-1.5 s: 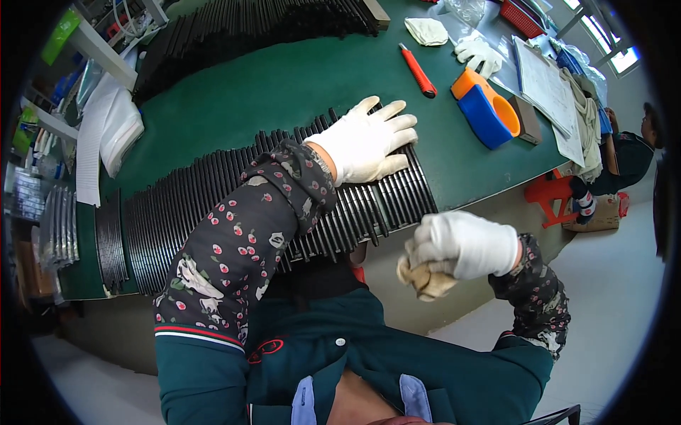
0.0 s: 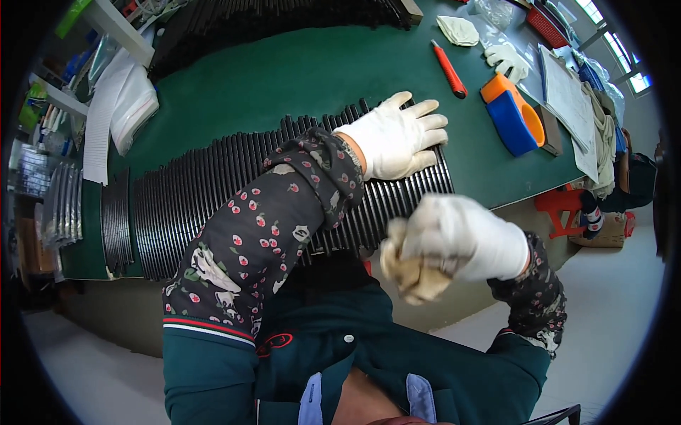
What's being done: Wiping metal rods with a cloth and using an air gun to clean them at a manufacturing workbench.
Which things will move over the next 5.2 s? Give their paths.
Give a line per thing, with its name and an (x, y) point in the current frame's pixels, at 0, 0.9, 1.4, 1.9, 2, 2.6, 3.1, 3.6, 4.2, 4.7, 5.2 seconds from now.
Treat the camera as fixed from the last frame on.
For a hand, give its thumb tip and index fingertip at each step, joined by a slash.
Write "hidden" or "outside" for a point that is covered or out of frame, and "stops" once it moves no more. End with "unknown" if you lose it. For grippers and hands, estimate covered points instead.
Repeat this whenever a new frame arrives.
beige wiping cloth: (413, 270) (466, 180) (407, 143) (398, 193) (383, 158) (365, 198) (334, 137) (322, 166) (295, 129) (286, 204) (444, 65)
small batch of black metal rods: (402, 189) (407, 152) (399, 164) (400, 144) (403, 162) (399, 145) (397, 176) (399, 156) (399, 166) (392, 142) (393, 151)
left hand: (431, 160)/(438, 137) (422, 266)/(457, 226) (417, 263)/(457, 233) (429, 257)/(456, 234) (435, 258)/(461, 236) (430, 266)/(457, 244) (432, 259)/(461, 236) (426, 257)/(453, 240) (432, 257)/(456, 239) (442, 246)/(460, 224) (432, 242)/(475, 204)
right hand: (415, 261)/(406, 248) (474, 183)/(473, 167) (413, 143)/(407, 132) (403, 203)/(393, 190) (386, 170)/(380, 151) (374, 195)/(366, 183) (340, 141)/(337, 127) (324, 179)/(324, 165) (295, 143)/(295, 124) (300, 214)/(290, 196) (439, 57)/(428, 49)

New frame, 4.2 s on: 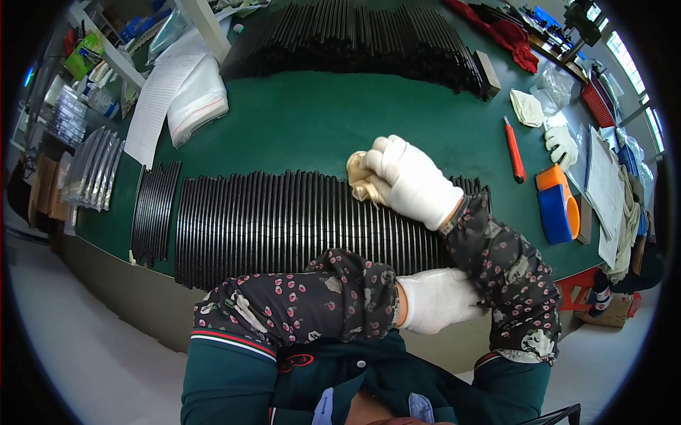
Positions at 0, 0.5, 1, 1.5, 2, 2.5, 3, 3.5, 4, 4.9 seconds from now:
beige wiping cloth: (364, 178) (340, 250) (512, 150) (424, 280) (415, 323) (545, 254) (491, 250) (489, 303) (477, 318) (441, 344)
small batch of black metal rods: (447, 232) (449, 211) (448, 221) (452, 228) (454, 239) (456, 251) (453, 254) (454, 255) (453, 254) (467, 244)
left hand: (456, 320)/(480, 307) (469, 313)/(489, 298) (462, 309)/(507, 284) (440, 203)/(458, 172) unknown
right hand: (360, 192)/(366, 173) (351, 263)/(346, 245) (511, 142)/(502, 129) (424, 285)/(425, 268) (416, 326)/(413, 308) (547, 246)/(545, 243) (497, 254)/(500, 239) (496, 300)/(490, 290) (485, 311)/(477, 302) (447, 333)/(434, 326)

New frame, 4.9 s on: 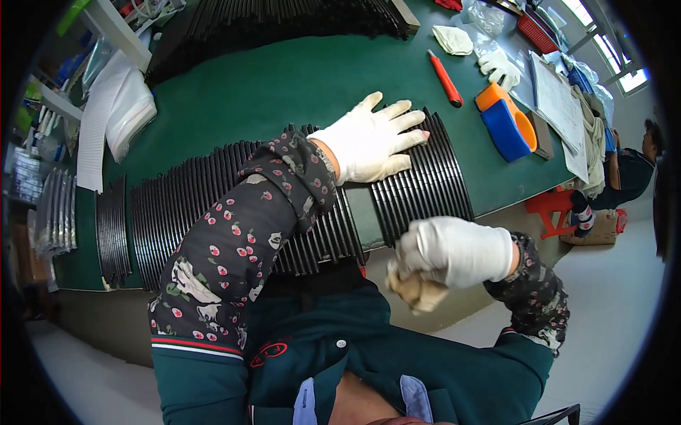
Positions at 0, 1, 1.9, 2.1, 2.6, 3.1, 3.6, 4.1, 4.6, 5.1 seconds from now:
beige wiping cloth: (415, 287) (419, 292) (439, 262) (417, 240) (455, 283) (451, 199) (476, 273) (485, 237) (330, 225) (307, 262)
small batch of black metal rods: (417, 181) (416, 185) (405, 188) (407, 189) (407, 170) (398, 190) (413, 187) (405, 182) (404, 153) (404, 153)
left hand: (403, 163)/(421, 133) (401, 159)/(420, 129) (419, 165)/(436, 136) (422, 166)/(440, 138) (456, 186)/(472, 162) (440, 164)/(451, 142) (440, 167)/(450, 144) (440, 162)/(453, 130) (246, 253)/(236, 198) (254, 285)/(235, 247)
right hand: (419, 275)/(401, 269) (423, 290)/(416, 280) (440, 244)/(434, 238) (424, 243)/(420, 233) (461, 276)/(453, 266) (460, 205)/(455, 197) (474, 247)/(465, 242) (489, 237)/(481, 227) (349, 213)/(334, 200) (324, 241)/(303, 229)

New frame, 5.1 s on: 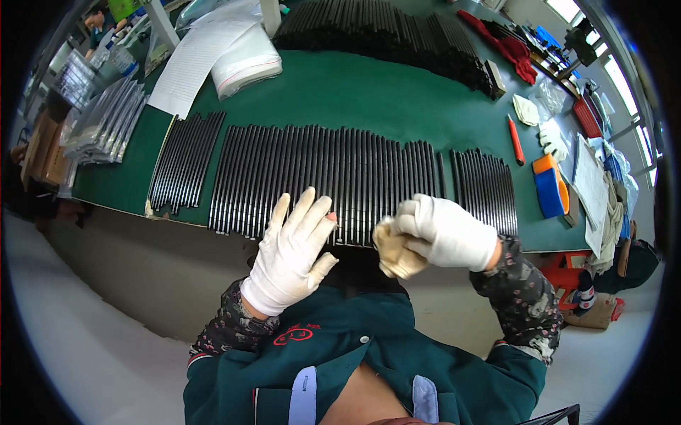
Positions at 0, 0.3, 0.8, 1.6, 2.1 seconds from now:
beige wiping cloth: (397, 251) (384, 203) (358, 187) (313, 138) (378, 88)
long row of black metal rods: (328, 185) (322, 182) (304, 185) (303, 193) (326, 189)
left hand: (329, 261)/(334, 218) (328, 263)/(332, 230) (347, 267)/(352, 247) (361, 268)/(366, 253) (346, 257)/(353, 251)
right hand: (411, 238)/(399, 223) (394, 189)/(391, 181) (378, 188)/(365, 174) (307, 144)/(311, 135) (498, 206)/(495, 188)

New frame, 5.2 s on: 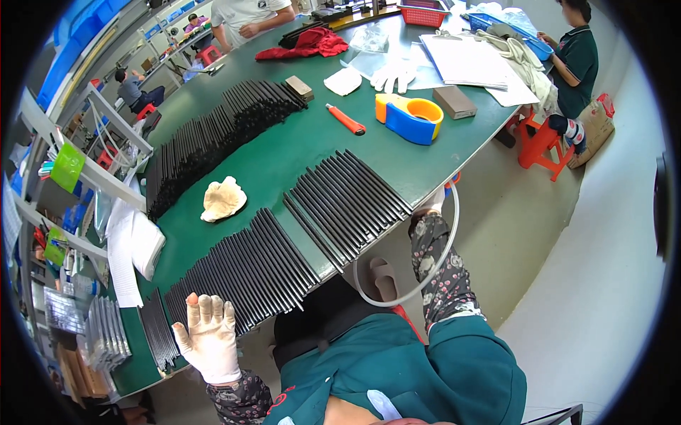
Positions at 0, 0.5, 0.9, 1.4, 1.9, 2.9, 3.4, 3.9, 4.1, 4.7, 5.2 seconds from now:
orange air gun with hose: (453, 181) (458, 170) (422, 204) (413, 186) (401, 186) (420, 233) (453, 254) (469, 242) (481, 216) (482, 205) (475, 206)
small batch of black metal rods: (346, 206) (346, 206) (346, 206) (346, 206) (346, 206) (346, 206) (346, 206) (346, 206) (346, 206) (361, 212) (361, 215)
left hand: (172, 331)/(187, 299) (177, 332)/(193, 305) (177, 329)/(196, 303) (173, 325)/(193, 296) (169, 316)/(194, 288) (181, 310)/(211, 283) (406, 291)/(395, 229) (455, 235)/(458, 223) (361, 175)/(363, 147) (360, 176)/(364, 161) (361, 174)/(365, 161)
right hand: (419, 172)/(414, 163) (449, 160)/(438, 152) (422, 189)/(419, 184) (399, 191)/(400, 187) (399, 194)/(405, 181) (420, 237)/(421, 224) (450, 254)/(452, 226) (460, 239)/(464, 217) (480, 227)/(476, 215) (491, 217)/(491, 209) (484, 221)/(482, 215)

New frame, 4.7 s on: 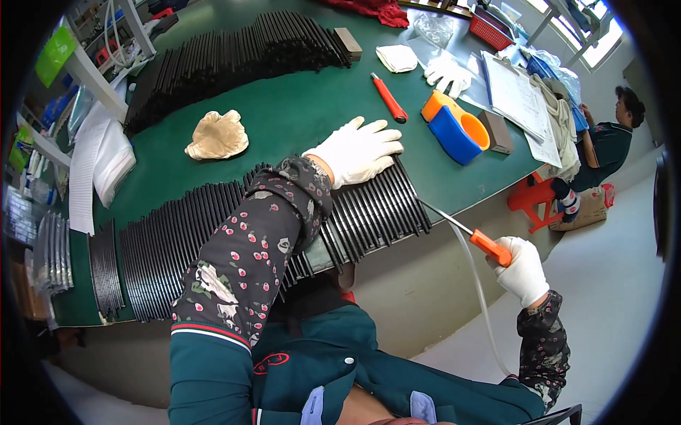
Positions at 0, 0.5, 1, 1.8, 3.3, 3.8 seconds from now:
orange air gun with hose: (490, 246) (484, 245) (473, 260) (466, 253) (437, 288) (434, 284)
long row of black metal rods: (202, 239) (202, 239) (202, 239) (202, 239) hidden (215, 248)
right hand: (492, 261)/(496, 253) (487, 263)/(487, 256) (483, 266)/(483, 257) (469, 270)/(469, 260) (448, 288)/(447, 275) (440, 294)/(438, 278)

